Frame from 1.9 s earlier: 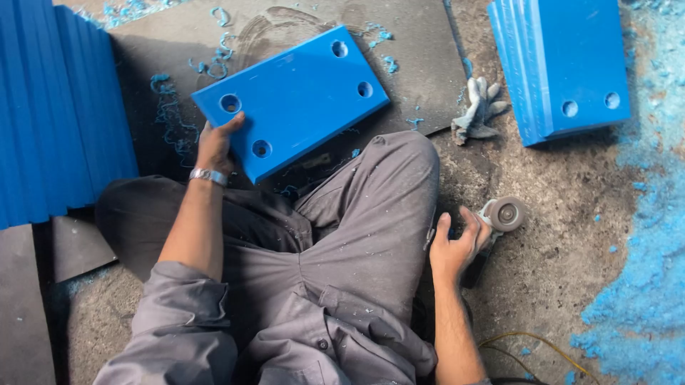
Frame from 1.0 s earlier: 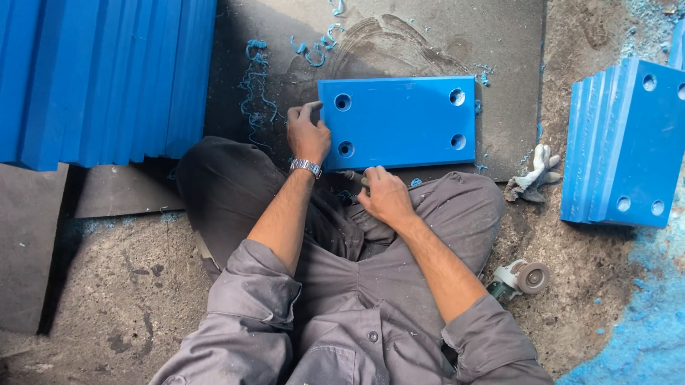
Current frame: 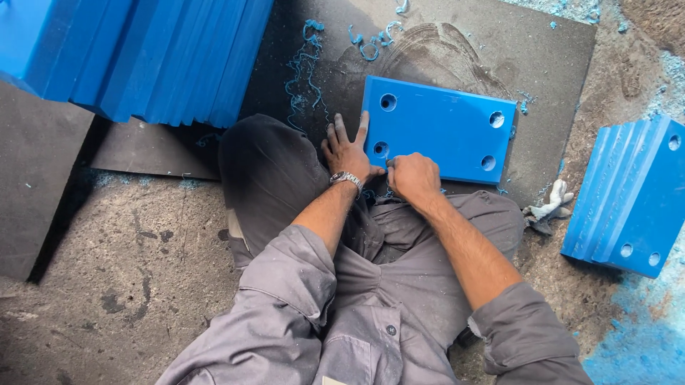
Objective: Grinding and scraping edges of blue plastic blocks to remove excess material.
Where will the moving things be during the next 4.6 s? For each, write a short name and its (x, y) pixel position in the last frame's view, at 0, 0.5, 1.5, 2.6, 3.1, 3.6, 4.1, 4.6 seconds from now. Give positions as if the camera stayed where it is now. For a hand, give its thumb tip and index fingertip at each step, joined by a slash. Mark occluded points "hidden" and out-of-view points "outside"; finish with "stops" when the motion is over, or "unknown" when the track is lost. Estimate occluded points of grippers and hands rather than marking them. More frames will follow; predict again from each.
blue plastic block with four holes: (439, 130) (437, 132) (428, 129) (430, 134) (407, 134) stops
small hand deburring scraper: (393, 164) (398, 141) (402, 105) (494, 125) (470, 160) (466, 121) (486, 123) (479, 139)
left hand: (383, 173)/(365, 111) (383, 175)/(364, 115) (381, 173)/(360, 109) (385, 169)/(373, 113) (395, 168)/(391, 120) (396, 183)/(418, 145) stops
right hand: (390, 169)/(395, 170) (392, 145)/(402, 142) (398, 106)/(412, 108) (492, 122)/(507, 137) (473, 162)/(473, 172) (462, 123)/(472, 115) (480, 127)/(491, 124) (462, 119)/(472, 114)

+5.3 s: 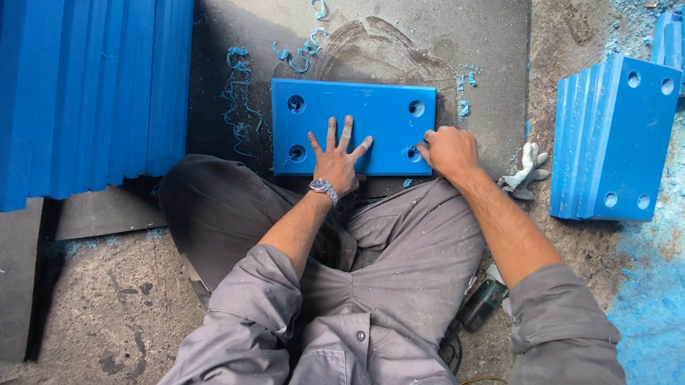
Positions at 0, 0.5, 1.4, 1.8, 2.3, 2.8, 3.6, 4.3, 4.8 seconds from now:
blue plastic block with four holes: (354, 127) (352, 126) (351, 124) (357, 121) (360, 121) (359, 117) (357, 120) outside outside
small hand deburring scraper: (427, 145) (428, 162) (437, 134) (455, 122) (414, 140) (432, 131) (482, 118) outside (302, 121)
left hand: (354, 182)/(371, 141) (354, 184)/(371, 141) (337, 137)/(316, 110) (311, 135)/(270, 121) (312, 137)/(271, 124) (309, 133)/(269, 128) (259, 218)/(238, 204) outside outside
right hand: (419, 149)/(430, 142) (421, 167)/(434, 169) (433, 145)/(452, 134) (437, 128)/(450, 127) (409, 150)/(420, 143) (418, 143)/(441, 141) (456, 131)/(475, 138) outside (294, 132)/(302, 131)

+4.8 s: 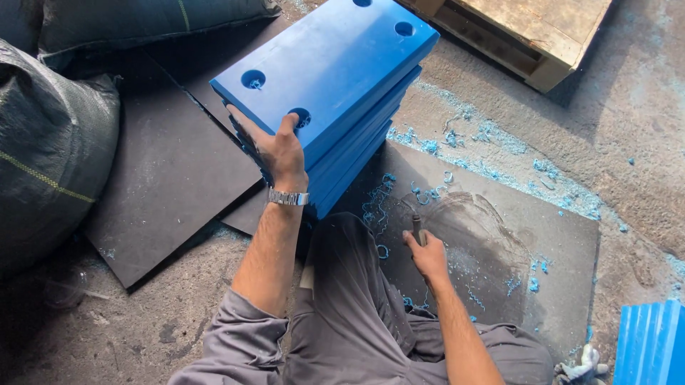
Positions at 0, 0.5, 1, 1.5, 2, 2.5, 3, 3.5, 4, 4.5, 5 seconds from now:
blue plastic block with four holes: (324, 66) (282, 69) (282, 69) (282, 69) (282, 69) (282, 69) (282, 69) hidden hidden hidden hidden
blue plastic block with four holes: outside outside outside outside outside (520, 271) (450, 265) (482, 272) (474, 262) (480, 273) (481, 273)
small hand deburring scraper: (417, 228) (439, 294) (441, 306) stops
left hand: (292, 115)/(224, 113) (410, 221)/(398, 198) (448, 289)/(445, 276) (504, 340)/(502, 330) (438, 296)/(434, 289) (422, 274)/(417, 263) (407, 246)/(385, 212) (422, 248)/(416, 222) (415, 238)/(418, 217) (420, 252)/(417, 230) (422, 254)/(420, 232)
right hand: (406, 233)/(408, 238) (439, 304)/(445, 294) (497, 312)/(518, 305) outside outside (518, 328)/(534, 302) (499, 314)/(493, 286) (518, 354)/(541, 342) outside outside outside

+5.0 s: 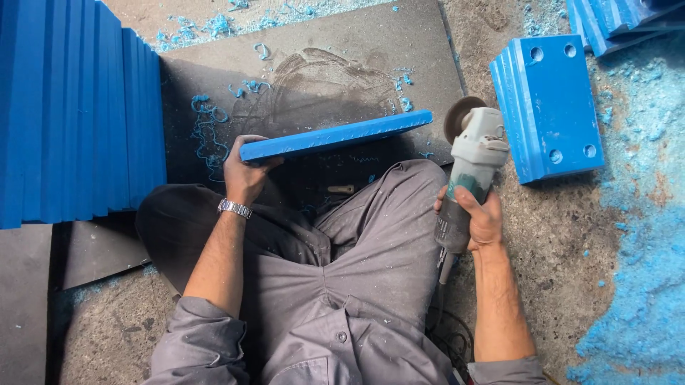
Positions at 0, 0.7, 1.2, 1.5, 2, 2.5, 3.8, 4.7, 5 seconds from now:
blue plastic block with four holes: (336, 138) (336, 140) (333, 139) (334, 130) (331, 141) (334, 140) (331, 140) (330, 142) (323, 145)
grey and green angle grinder: (471, 176) (461, 169) (424, 173) (368, 180) (450, 178) (343, 190) (447, 177) (466, 182) (394, 187)
right hand: (460, 193)/(455, 181) (446, 178)/(457, 166) (408, 188)/(422, 170) (359, 205)/(371, 178) (436, 189)/(448, 174) (333, 215)/(355, 176) (436, 186)/(447, 171) (459, 194)/(466, 172) (389, 211)/(397, 180)

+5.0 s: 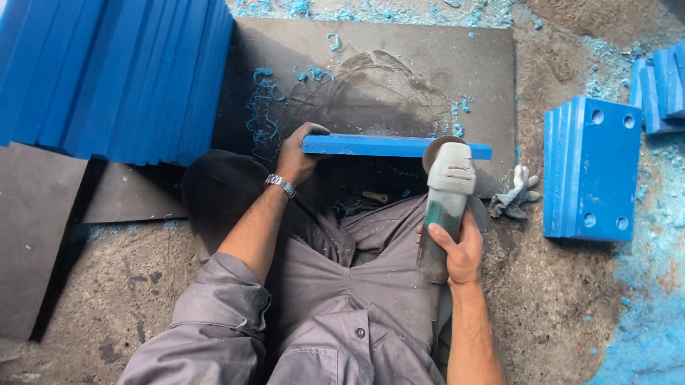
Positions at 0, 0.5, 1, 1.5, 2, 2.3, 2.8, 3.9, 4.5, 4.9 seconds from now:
blue plastic block with four holes: (396, 147) (395, 147) (398, 147) (401, 147) (402, 145) (400, 146) (409, 134) (406, 141) stops
grey and green angle grinder: (446, 205) (355, 199) (340, 194) (343, 195) (403, 207) (534, 211) (507, 271) (493, 242) (484, 237) (476, 237)
left hand: (330, 153)/(324, 132) (322, 149)/(322, 133) (324, 148)/(323, 132) (327, 147)/(326, 132) (322, 149)/(330, 131) (326, 148)/(330, 131) (360, 134)/(349, 104) (378, 161)/(375, 138) (378, 156)/(376, 141) (378, 154)/(377, 140)
right hand: (433, 226)/(445, 199) (345, 232)/(362, 187) (334, 225)/(351, 177) (337, 226)/(353, 180) (398, 223)/(400, 198) (535, 213)/(530, 203) (510, 274)/(496, 254) (470, 257)/(479, 236) (455, 250)/(469, 232) (446, 252)/(461, 232)

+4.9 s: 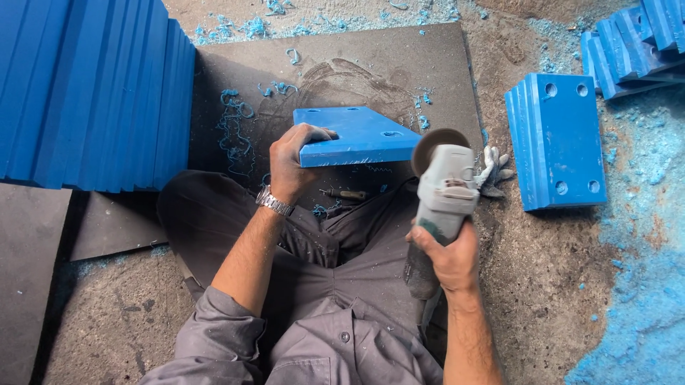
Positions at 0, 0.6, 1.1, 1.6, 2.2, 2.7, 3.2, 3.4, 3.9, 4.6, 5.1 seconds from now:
blue plastic block with four holes: (354, 135) (346, 132) (352, 133) (352, 135) (355, 137) (354, 138) (360, 138) (358, 119) (338, 141) (352, 151) (356, 151)
grey and green angle grinder: (440, 213) (414, 211) (365, 212) (345, 216) (391, 241) (430, 242) (500, 261) (497, 256) (458, 243) (472, 192) (468, 195)
left hand: (333, 150)/(328, 136) (331, 149)/(323, 134) (339, 153)/(323, 134) (341, 159)/(323, 137) (341, 169)/(329, 147) (340, 170)/(332, 150) (323, 142)/(321, 126) (337, 129)/(340, 101) (375, 145)/(387, 128) (291, 162)/(283, 142) (297, 160)/(289, 143)
right hand: (413, 232)/(426, 211) (384, 234)/(399, 209) (341, 242)/(364, 204) (328, 250)/(350, 208) (373, 269)/(385, 235) (414, 257)/(420, 233) (496, 256)/(495, 238) (489, 257)/(484, 239) (446, 250)/(444, 241) (457, 193)/(462, 187) (452, 197)/(460, 187)

